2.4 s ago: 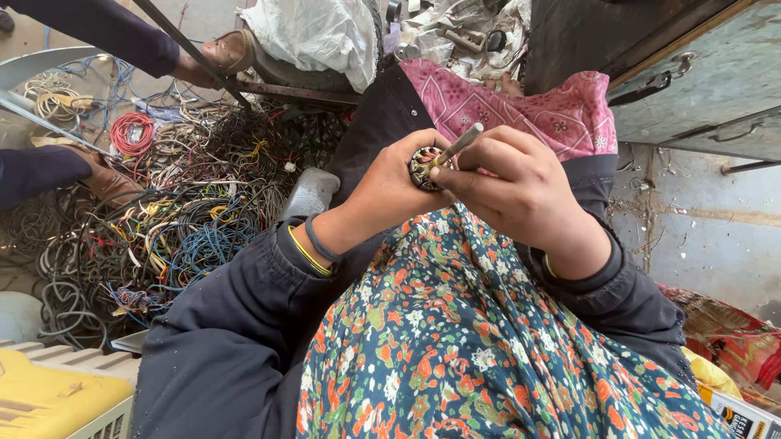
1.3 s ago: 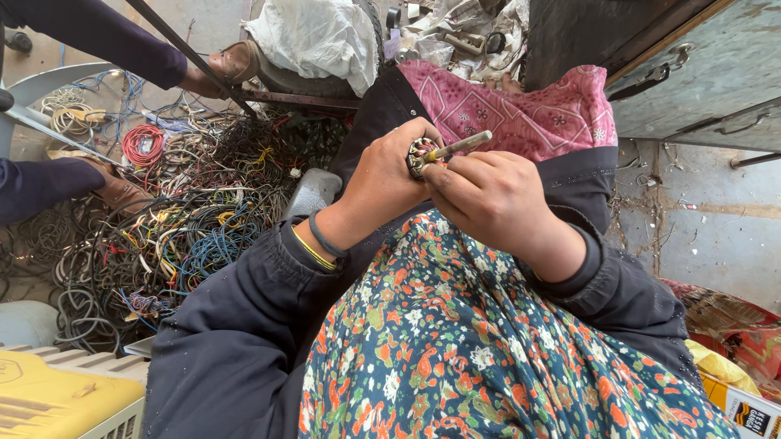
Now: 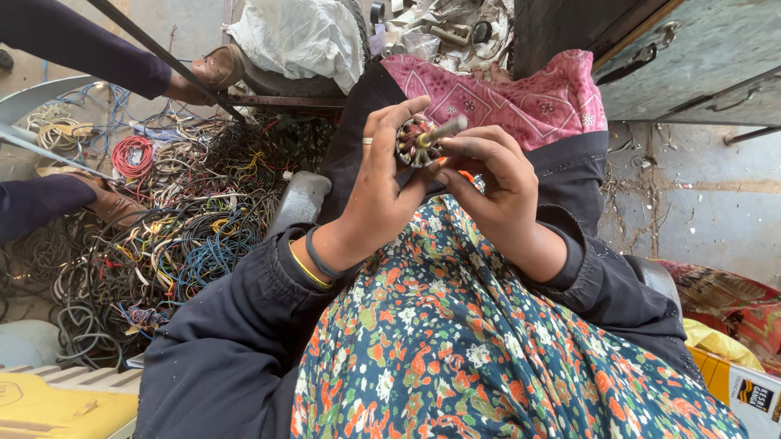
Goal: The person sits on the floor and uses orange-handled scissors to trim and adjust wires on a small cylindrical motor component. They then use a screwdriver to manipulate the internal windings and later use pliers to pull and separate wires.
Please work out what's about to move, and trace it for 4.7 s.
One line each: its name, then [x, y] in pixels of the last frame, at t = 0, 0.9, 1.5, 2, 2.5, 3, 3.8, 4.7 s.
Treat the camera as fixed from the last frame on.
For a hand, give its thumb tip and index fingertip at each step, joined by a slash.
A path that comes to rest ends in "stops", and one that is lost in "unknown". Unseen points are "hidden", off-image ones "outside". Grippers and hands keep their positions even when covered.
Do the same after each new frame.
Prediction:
small cylindrical motor stator with metal shaft and copper windings: [419, 144] [433, 186] [427, 194] [426, 190] [422, 180] [415, 186] [408, 180] [435, 201]
left hand: [431, 167]/[421, 101] [459, 226]/[452, 170] [460, 243]/[458, 183] [456, 241]/[455, 185] [434, 216]/[450, 173] [448, 238]/[444, 183] [421, 200]/[417, 187] [463, 227]/[472, 188]
right hand: [443, 173]/[447, 141] [461, 198]/[466, 185] [465, 224]/[471, 190] [454, 226]/[464, 212] [449, 221]/[461, 208] [446, 209]/[461, 196] [434, 219]/[444, 173] [469, 225]/[488, 175]

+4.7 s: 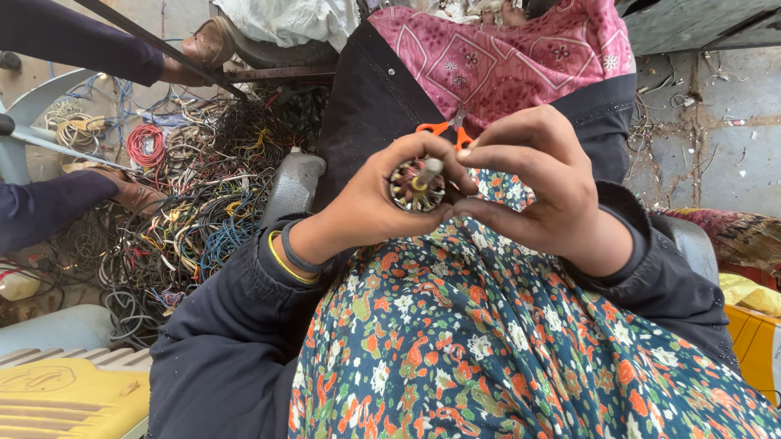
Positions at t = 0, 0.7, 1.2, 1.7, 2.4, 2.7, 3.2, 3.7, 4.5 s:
small cylindrical motor stator with metal shaft and copper windings: [417, 185] [428, 218] [420, 207] [420, 211] [414, 202] [415, 201] [428, 202] [433, 223] [423, 205]
left hand: [450, 211]/[456, 168] [436, 257]/[478, 148] [428, 252]/[477, 141] [430, 255]/[476, 147] [432, 243]/[461, 129] [435, 245]/[467, 128] [443, 244]/[475, 137] [442, 271]/[491, 190] [439, 253]/[487, 157]
right hand: [456, 209]/[470, 154] [459, 215]/[443, 196] [452, 219]/[444, 201] [450, 233]/[437, 213] [451, 216]/[439, 195] [451, 213]/[440, 195] [458, 223]/[449, 197] [456, 241]/[459, 225] [467, 238]/[456, 219]

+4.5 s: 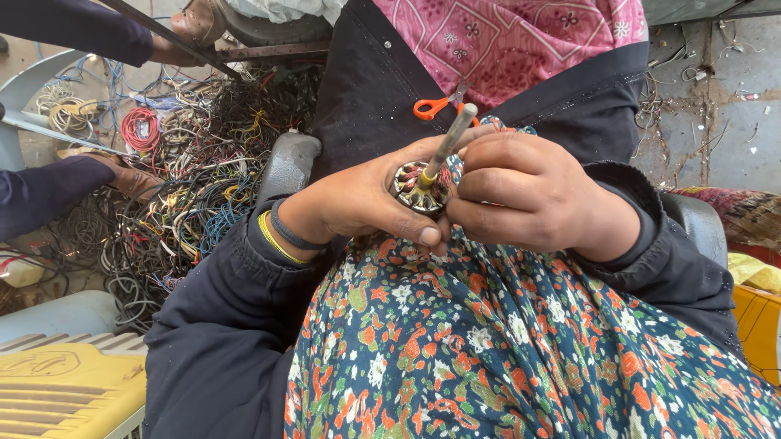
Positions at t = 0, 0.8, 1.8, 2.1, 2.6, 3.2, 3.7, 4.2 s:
small cylindrical motor stator with metal shaft and copper windings: [420, 189] [423, 178] [424, 165] [424, 166] [431, 168] [434, 177] [425, 179] [433, 160]
left hand: [436, 239]/[488, 137] [456, 216]/[459, 79] [457, 199]/[437, 64] [451, 202]/[453, 66] [454, 217]/[466, 86] [436, 217]/[470, 110] [444, 228]/[477, 105] [447, 189]/[465, 115]
right hand: [466, 223]/[454, 203] [463, 187]/[473, 163] [461, 173]/[461, 160] [460, 165]/[466, 157] [469, 161]/[456, 126] [471, 202]/[456, 180] [464, 206]/[456, 186] [463, 184]/[465, 167]

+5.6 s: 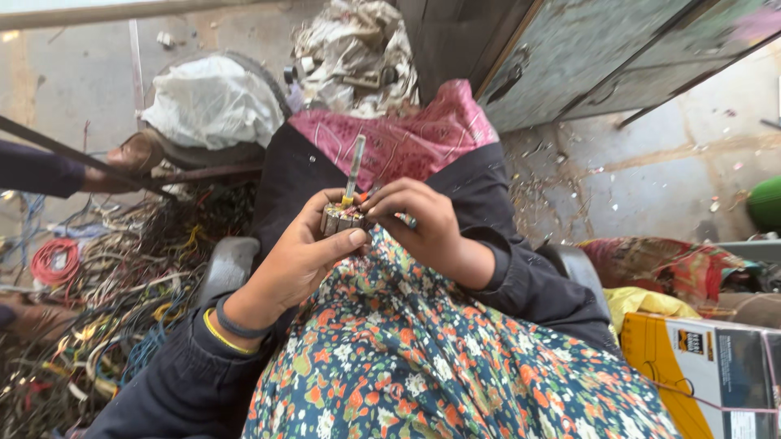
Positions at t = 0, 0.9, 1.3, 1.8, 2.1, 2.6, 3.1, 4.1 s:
small cylindrical motor stator with metal shaft and copper windings: [345, 219] [346, 221] [345, 221] [337, 217] [335, 218] [331, 221] [337, 242] [344, 240]
left hand: [354, 231]/[357, 197] [349, 229]/[360, 198] [360, 242]/[355, 195] [357, 231]/[345, 198] [338, 222]/[347, 201] [356, 245]/[340, 199] [371, 263]/[350, 216] [363, 275]/[362, 224]
right hand: [372, 218]/[376, 211] [377, 218]/[387, 216] [366, 230]/[364, 211] [363, 221]/[356, 208] [364, 219]/[366, 213] [362, 230]/[362, 213] [376, 250]/[367, 214] [397, 236]/[391, 239]

